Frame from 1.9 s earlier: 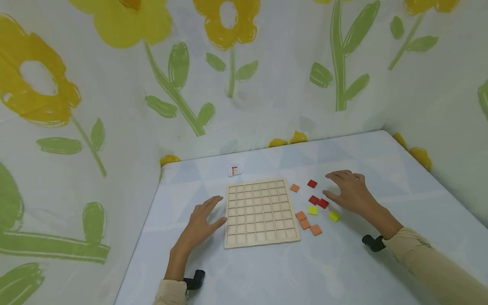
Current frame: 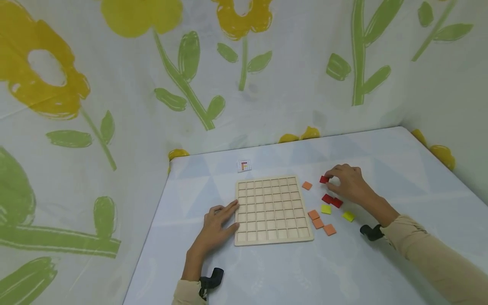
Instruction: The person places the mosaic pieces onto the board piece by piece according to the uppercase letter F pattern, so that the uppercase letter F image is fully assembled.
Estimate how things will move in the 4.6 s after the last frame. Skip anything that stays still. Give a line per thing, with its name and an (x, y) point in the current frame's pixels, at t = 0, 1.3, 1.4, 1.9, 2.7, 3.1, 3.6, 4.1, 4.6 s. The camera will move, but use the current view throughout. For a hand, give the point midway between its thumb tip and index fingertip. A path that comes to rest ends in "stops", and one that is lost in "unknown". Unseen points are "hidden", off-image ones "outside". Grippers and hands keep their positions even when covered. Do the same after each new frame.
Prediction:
red square tile: (324, 180) (288, 181) (286, 181) (274, 182) (261, 184) (258, 185) (257, 188) stops
right hand: (326, 182) (290, 184) (287, 184) (275, 185) (261, 186) (258, 188) (256, 191) (256, 190) (263, 189)

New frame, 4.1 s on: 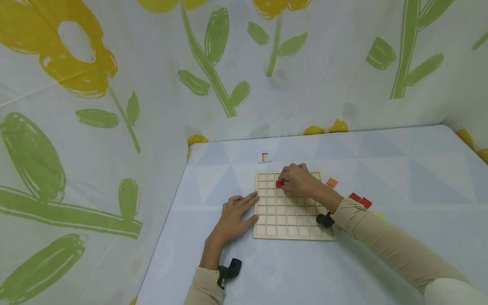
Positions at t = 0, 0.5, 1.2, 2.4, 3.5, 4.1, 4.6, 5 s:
red square tile: (355, 197) (355, 197) hidden (355, 197) (349, 191) (335, 186) (324, 184) (314, 181)
right hand: (279, 185) (287, 184) (321, 187) (356, 200) (349, 195) (335, 189) (324, 187) (314, 185)

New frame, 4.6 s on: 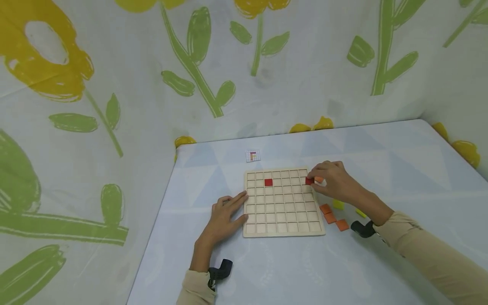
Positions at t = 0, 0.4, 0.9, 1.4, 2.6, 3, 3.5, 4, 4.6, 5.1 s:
red square tile: (310, 180) (300, 178) (291, 176) (284, 177) (276, 181) stops
right hand: (310, 184) (300, 182) (290, 181) (283, 181) (275, 183) (275, 183) (276, 183) (287, 182) (311, 188) (327, 192)

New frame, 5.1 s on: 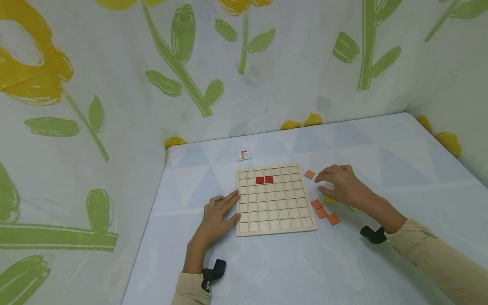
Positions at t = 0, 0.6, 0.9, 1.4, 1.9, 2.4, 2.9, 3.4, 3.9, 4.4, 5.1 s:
red square tile: (341, 190) (341, 190) (341, 190) (341, 190) (341, 190) (336, 187) (328, 183) (315, 179) (306, 178) (297, 176) (284, 176)
right hand: (317, 188) (330, 190) (334, 191) (339, 193) (341, 193) (337, 190) (329, 186) (316, 183) (307, 182) (297, 179) (284, 179)

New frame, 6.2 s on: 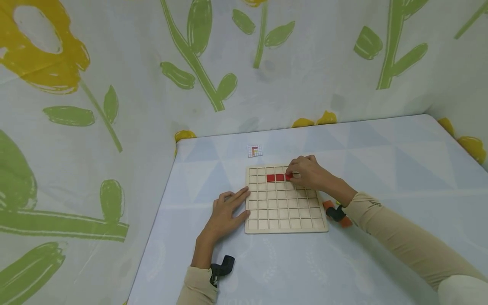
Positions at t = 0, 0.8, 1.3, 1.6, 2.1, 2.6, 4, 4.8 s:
orange square tile: (323, 175) (323, 175) (323, 175) (323, 175) (323, 174) (322, 174) (308, 179) (289, 181)
right hand: (287, 180) (291, 179) (310, 182) (321, 183) (323, 177) (323, 178) (308, 184) (288, 186)

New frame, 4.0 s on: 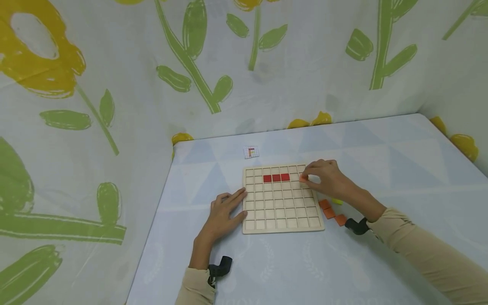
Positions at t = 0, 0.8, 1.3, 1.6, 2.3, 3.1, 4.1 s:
orange square tile: (303, 178) (284, 180) (278, 182) (273, 183) (267, 187) stops
right hand: (303, 183) (284, 185) (276, 186) (271, 187) (266, 190) (266, 189) (298, 188)

